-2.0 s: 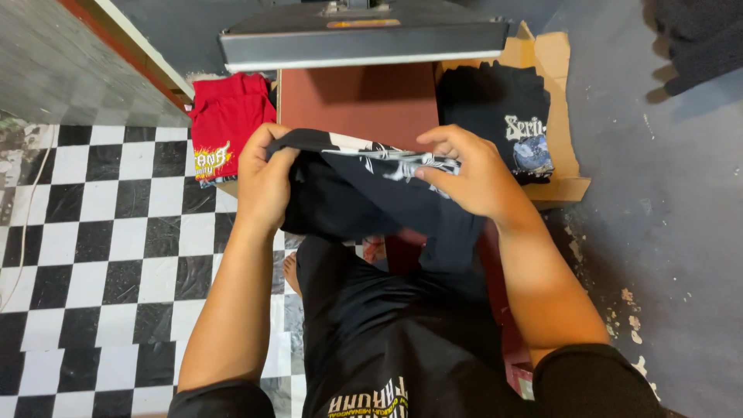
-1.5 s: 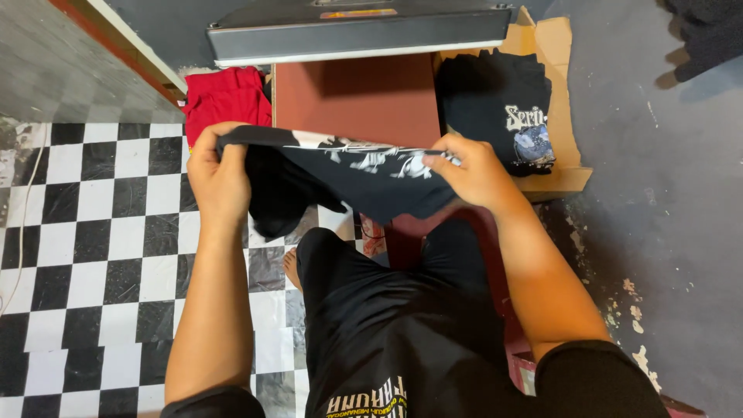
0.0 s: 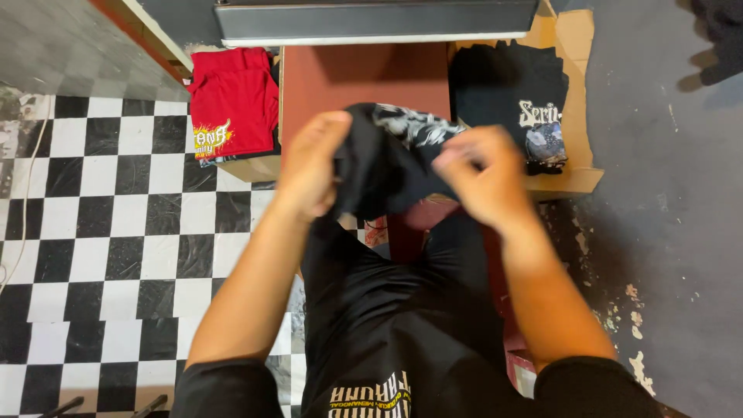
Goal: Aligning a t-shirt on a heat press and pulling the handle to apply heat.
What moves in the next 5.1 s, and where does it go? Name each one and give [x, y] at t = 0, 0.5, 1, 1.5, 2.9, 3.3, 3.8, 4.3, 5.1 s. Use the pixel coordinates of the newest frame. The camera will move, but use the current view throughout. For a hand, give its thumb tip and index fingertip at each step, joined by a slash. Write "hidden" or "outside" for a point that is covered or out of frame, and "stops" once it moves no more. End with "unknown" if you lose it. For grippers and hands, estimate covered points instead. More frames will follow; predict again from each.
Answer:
black t-shirt with white portrait print: [385, 157] [407, 179] [399, 184] [395, 182] [396, 164] [406, 184] [359, 145] [356, 189] [312, 190]
reddish-brown heat press pad: [362, 91] [362, 91] [362, 91] [362, 91] [362, 91] [362, 91] [362, 91] [362, 91] [365, 119]
left hand: [337, 120]/[344, 120] [387, 168]/[379, 143] [357, 162]/[365, 160] [365, 170]/[368, 144] [382, 135]/[375, 87] [409, 199]/[397, 122] [336, 118]/[333, 113] [346, 190]/[336, 174] [307, 172]/[280, 158]
right hand: [441, 158]/[448, 146] [402, 183]/[398, 190] [429, 143]/[430, 144] [433, 186]/[434, 175] [393, 216]/[404, 159] [420, 185]/[402, 158] [396, 210]/[389, 192] [373, 184]/[368, 148] [446, 169]/[456, 168]

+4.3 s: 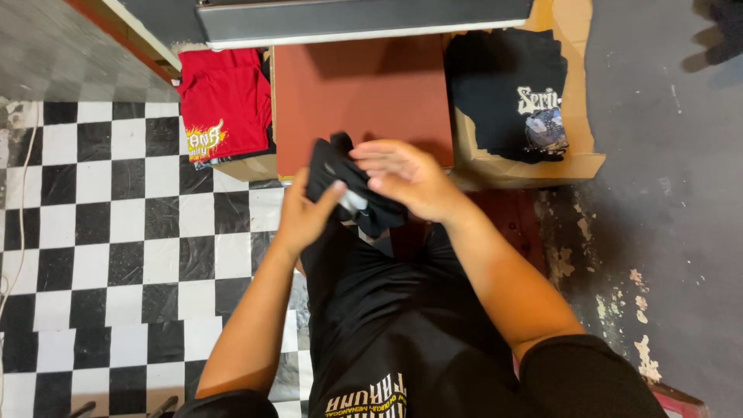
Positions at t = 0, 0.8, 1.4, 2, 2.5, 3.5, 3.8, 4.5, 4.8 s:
black t-shirt with white portrait print: [354, 189] [310, 189] [308, 188] [306, 188] [300, 206] [286, 228] [287, 217] [381, 171] [437, 158]
reddish-brown heat press pad: [361, 104] [362, 118] [364, 115] [366, 117] [363, 124] [368, 142] [368, 140] [365, 106] [365, 106]
left hand: [343, 189]/[333, 174] [304, 171]/[275, 158] [297, 172]/[281, 175] [297, 172]/[279, 172] [291, 194]/[275, 183] [283, 221]/[269, 212] [293, 213]/[280, 197] [370, 166]/[361, 103] [353, 156]/[358, 128]
right hand: [370, 184]/[364, 147] [445, 161]/[456, 159] [450, 160]/[454, 161] [449, 162]/[459, 159] [450, 186]/[457, 180] [455, 214]/[457, 205] [457, 209]/[460, 201] [427, 178]/[418, 158] [551, 110]/[546, 94]

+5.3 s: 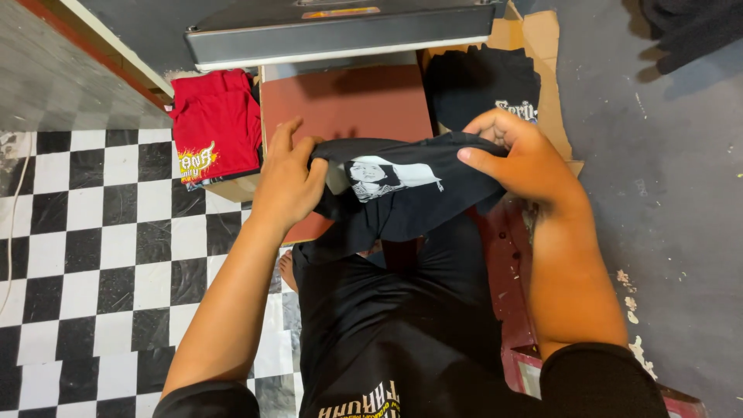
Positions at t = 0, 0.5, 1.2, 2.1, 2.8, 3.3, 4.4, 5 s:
black t-shirt with white portrait print: [401, 186] [397, 198] [387, 199] [381, 192] [374, 190] [369, 158] [363, 181] [367, 197]
left hand: [317, 160]/[322, 145] [334, 181]/[332, 170] [305, 162]/[293, 163] [297, 145]/[283, 145] [282, 156]/[277, 156] [280, 130]/[285, 140] [260, 144]/[262, 152] [266, 171]/[267, 167]
right hand: [467, 158]/[469, 138] [472, 161]/[477, 164] [476, 165]/[477, 152] [469, 159]/[482, 127] [475, 145]/[468, 136] [454, 124]/[454, 124] [451, 164]/[460, 136] [466, 172]/[460, 156]

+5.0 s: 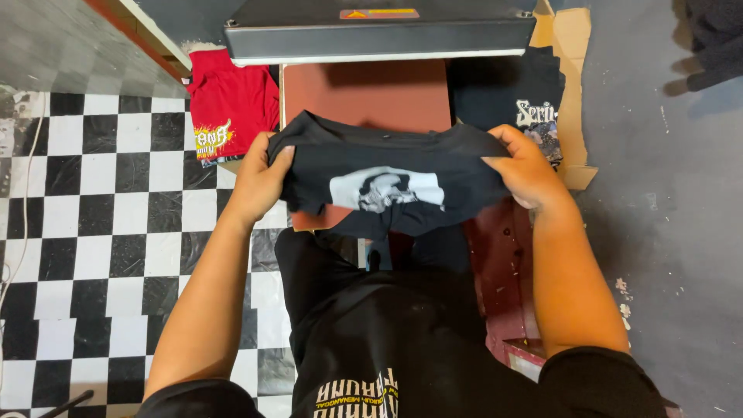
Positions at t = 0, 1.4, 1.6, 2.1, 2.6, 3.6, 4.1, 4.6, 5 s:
black t-shirt with white portrait print: [385, 180] [370, 168] [370, 169] [369, 171] [365, 178] [366, 142] [367, 157] [370, 162] [371, 162]
left hand: [290, 148]/[292, 144] [307, 202]/[287, 194] [303, 204]/[288, 203] [291, 201]/[282, 206] [254, 172]/[253, 174] [239, 129]/[216, 119] [290, 185]/[269, 186] [268, 198]/[261, 202] [300, 209]/[290, 211]
right hand: [483, 163]/[479, 147] [438, 200]/[460, 190] [447, 200]/[458, 196] [453, 201]/[460, 201] [457, 198]/[463, 194] [492, 107]/[507, 100] [453, 189]/[462, 186] [466, 204]/[474, 198] [454, 203]/[465, 201]

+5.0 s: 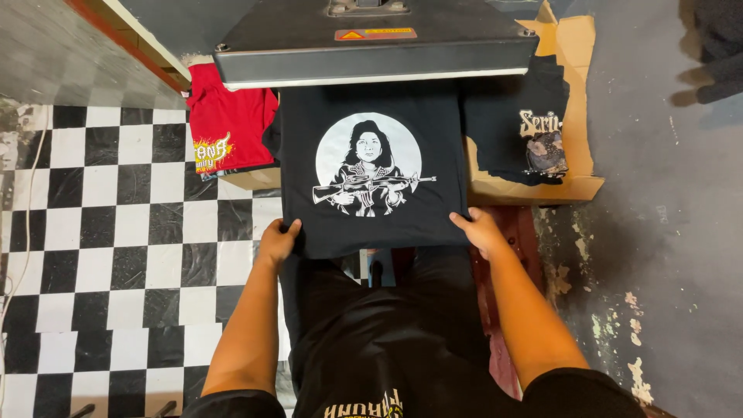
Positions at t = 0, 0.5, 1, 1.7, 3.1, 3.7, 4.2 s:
black t-shirt with white portrait print: [371, 172] [374, 151] [377, 136] [379, 150] [371, 130] stops
left hand: [300, 220]/[290, 222] [299, 175]/[289, 179] [272, 168]/[267, 173] [276, 199]/[270, 206] [303, 191]/[284, 174] stops
right hand: [456, 213]/[467, 211] [463, 184]/[467, 185] [478, 171]/[484, 173] [480, 184]/[485, 184] [440, 186]/[452, 169] [438, 184]/[450, 168] [445, 182]/[456, 167]

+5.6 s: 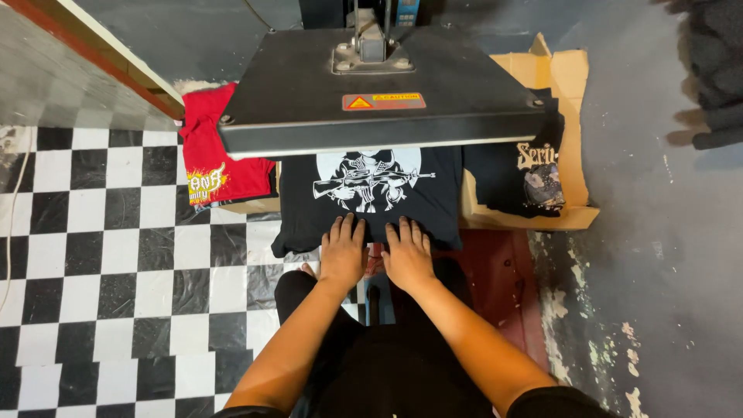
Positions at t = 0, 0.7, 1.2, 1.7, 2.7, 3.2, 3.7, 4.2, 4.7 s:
black t-shirt with white portrait print: [369, 195] [354, 185] [354, 185] [354, 185] hidden hidden hidden hidden hidden
heat press top plate with handle: [378, 91] [378, 91] [378, 91] [362, 95] [336, 149] [360, 174] stops
left hand: [366, 250]/[361, 220] [367, 281]/[363, 234] [382, 228]/[384, 154] outside [330, 119]/[336, 56] [356, 276]/[353, 255] [360, 247]/[362, 248] stops
right hand: [384, 254]/[389, 226] [379, 274]/[377, 233] [409, 215]/[404, 150] outside [384, 124]/[361, 57] [381, 275]/[383, 260] [377, 250]/[374, 250] stops

